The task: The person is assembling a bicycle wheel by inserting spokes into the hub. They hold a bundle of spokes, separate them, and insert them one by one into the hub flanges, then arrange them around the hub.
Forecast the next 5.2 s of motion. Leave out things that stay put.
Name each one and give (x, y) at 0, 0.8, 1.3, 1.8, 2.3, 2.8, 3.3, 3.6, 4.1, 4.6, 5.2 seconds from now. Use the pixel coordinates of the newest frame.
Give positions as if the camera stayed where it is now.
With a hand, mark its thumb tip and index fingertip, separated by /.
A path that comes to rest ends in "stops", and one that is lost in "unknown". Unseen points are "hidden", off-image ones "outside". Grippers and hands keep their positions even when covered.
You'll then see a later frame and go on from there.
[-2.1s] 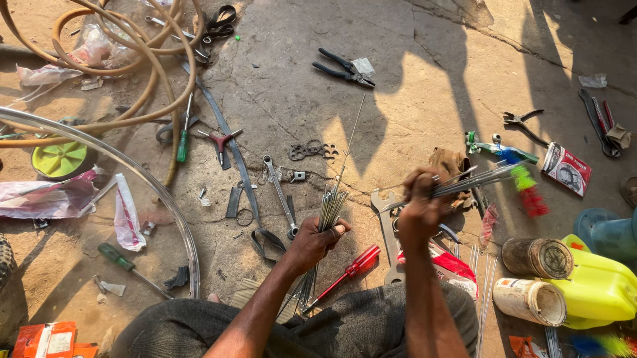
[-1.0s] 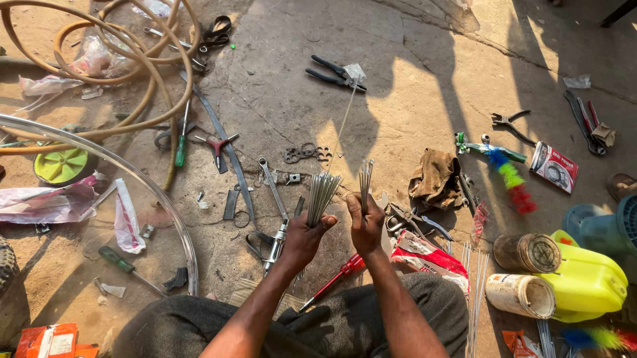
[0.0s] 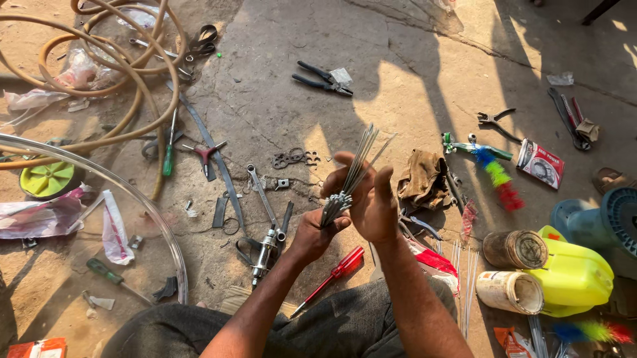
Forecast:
large bundle of metal spokes: (328, 217) (316, 210) (333, 244) (313, 248) (341, 237) (327, 219) (326, 223) (326, 223) (326, 223) (324, 210) (325, 199)
silver bicycle wheel hub: (264, 256) (264, 256) (264, 256) (264, 256) (264, 256) (254, 251) (269, 229) (270, 225) (274, 228) (266, 249) (238, 253)
left hand: (350, 220)/(349, 222) (341, 217)/(336, 212) (357, 242)/(348, 240) (333, 227)/(332, 222) (342, 266)/(355, 255) (264, 251)/(255, 239) (280, 226)/(270, 211) (286, 209)/(273, 208) (291, 212)/(286, 216) (283, 242)/(281, 233) (301, 226)/(294, 209)
right hand: (391, 173)/(338, 162) (311, 240)/(317, 231) (313, 231)/(305, 229) (316, 248)/(319, 244) (337, 210)/(327, 207) (329, 209)/(329, 218) (346, 204)/(346, 209) (351, 201)/(349, 207) (348, 214)/(345, 217) (304, 207)/(331, 193) (318, 193)/(319, 191)

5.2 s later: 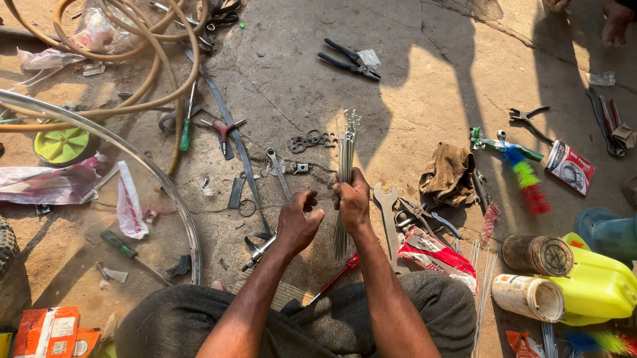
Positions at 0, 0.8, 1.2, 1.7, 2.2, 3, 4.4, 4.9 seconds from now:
large bundle of metal spokes: (345, 187) (328, 177) (317, 232) (320, 212) (314, 210) stops
left hand: (318, 213)/(312, 195) (324, 213)/(309, 192) (350, 213)/(342, 218) (335, 209)/(332, 209) (326, 208)/(323, 202) (325, 208)/(323, 208) stops
right hand: (337, 180)/(339, 178) (364, 183)/(357, 182) (352, 184)/(336, 179) (338, 186)/(338, 187) (332, 186)/(326, 191) (335, 182)/(335, 185) (336, 180)/(338, 182) (342, 179)/(337, 188)

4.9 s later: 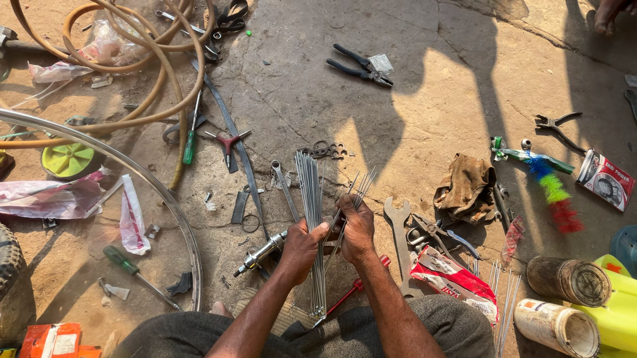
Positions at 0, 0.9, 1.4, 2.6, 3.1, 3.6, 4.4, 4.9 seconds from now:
left hand: (325, 225)/(325, 225) (328, 226)/(331, 227) (333, 232)/(332, 231) stops
right hand: (347, 196)/(343, 204) (337, 201)/(339, 207) (339, 203)/(338, 200) (345, 198)/(345, 190) (354, 194)/(351, 201) (343, 199)/(343, 201) (341, 200)/(340, 194) (354, 194)/(345, 203)

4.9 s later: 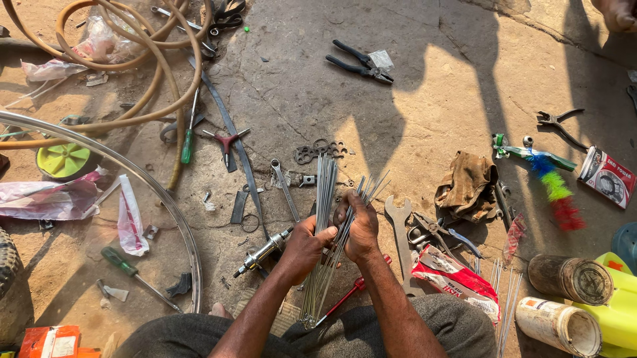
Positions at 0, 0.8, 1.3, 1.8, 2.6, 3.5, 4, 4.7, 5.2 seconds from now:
right hand: (353, 192)/(345, 202) (339, 198)/(340, 202) (345, 196)/(342, 192) (340, 195)/(340, 200) (346, 194)/(337, 201) (339, 198)/(339, 200) (345, 198)/(347, 199) (350, 193)/(347, 203) (341, 198)/(341, 197)

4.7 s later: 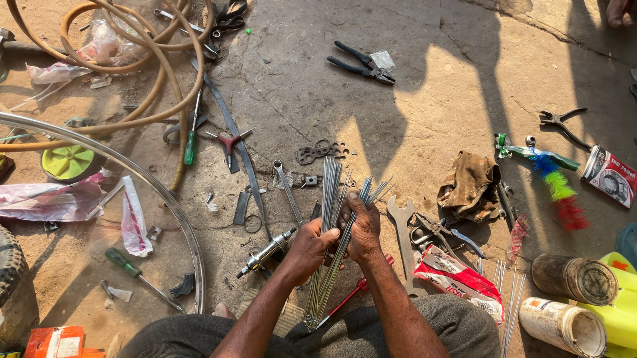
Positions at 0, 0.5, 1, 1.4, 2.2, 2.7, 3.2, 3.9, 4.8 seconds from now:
left hand: (336, 229)/(338, 233) (336, 229)/(339, 237) (333, 226)/(337, 235) (334, 228)/(338, 235) (333, 226)/(338, 237) (336, 228)/(339, 240) (335, 227)/(339, 240) (338, 230)/(340, 244) (336, 228)/(341, 247)

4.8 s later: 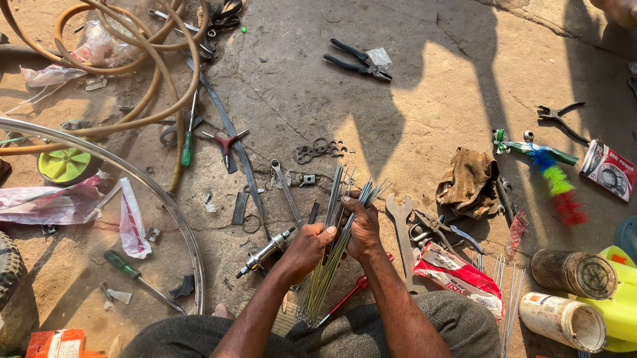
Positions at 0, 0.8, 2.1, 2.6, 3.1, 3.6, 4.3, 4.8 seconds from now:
large bundle of metal spokes: (335, 245) (336, 246) (361, 210) (341, 224) (342, 217) stops
silver bicycle wheel hub: (265, 252) (265, 252) (266, 239) (268, 240) (297, 235) (298, 231) (299, 180) (289, 178)
small bunch of metal spokes: hidden hidden hidden hidden hidden (378, 206) (433, 189) (430, 211)
left hand: (333, 226)/(339, 245) (336, 229)/(337, 247) (285, 213)/(278, 207) (279, 224)/(278, 217) (312, 220)/(306, 210) (320, 214)/(328, 205) (334, 175)/(334, 164) (332, 171)/(331, 160)
right hand: (346, 199)/(349, 197) (343, 199)/(347, 202) (330, 206)/(329, 208) (334, 269)/(316, 253) (342, 210)/(361, 215) (378, 192)/(374, 191) (416, 201)/(411, 193) (405, 206)/(396, 190)

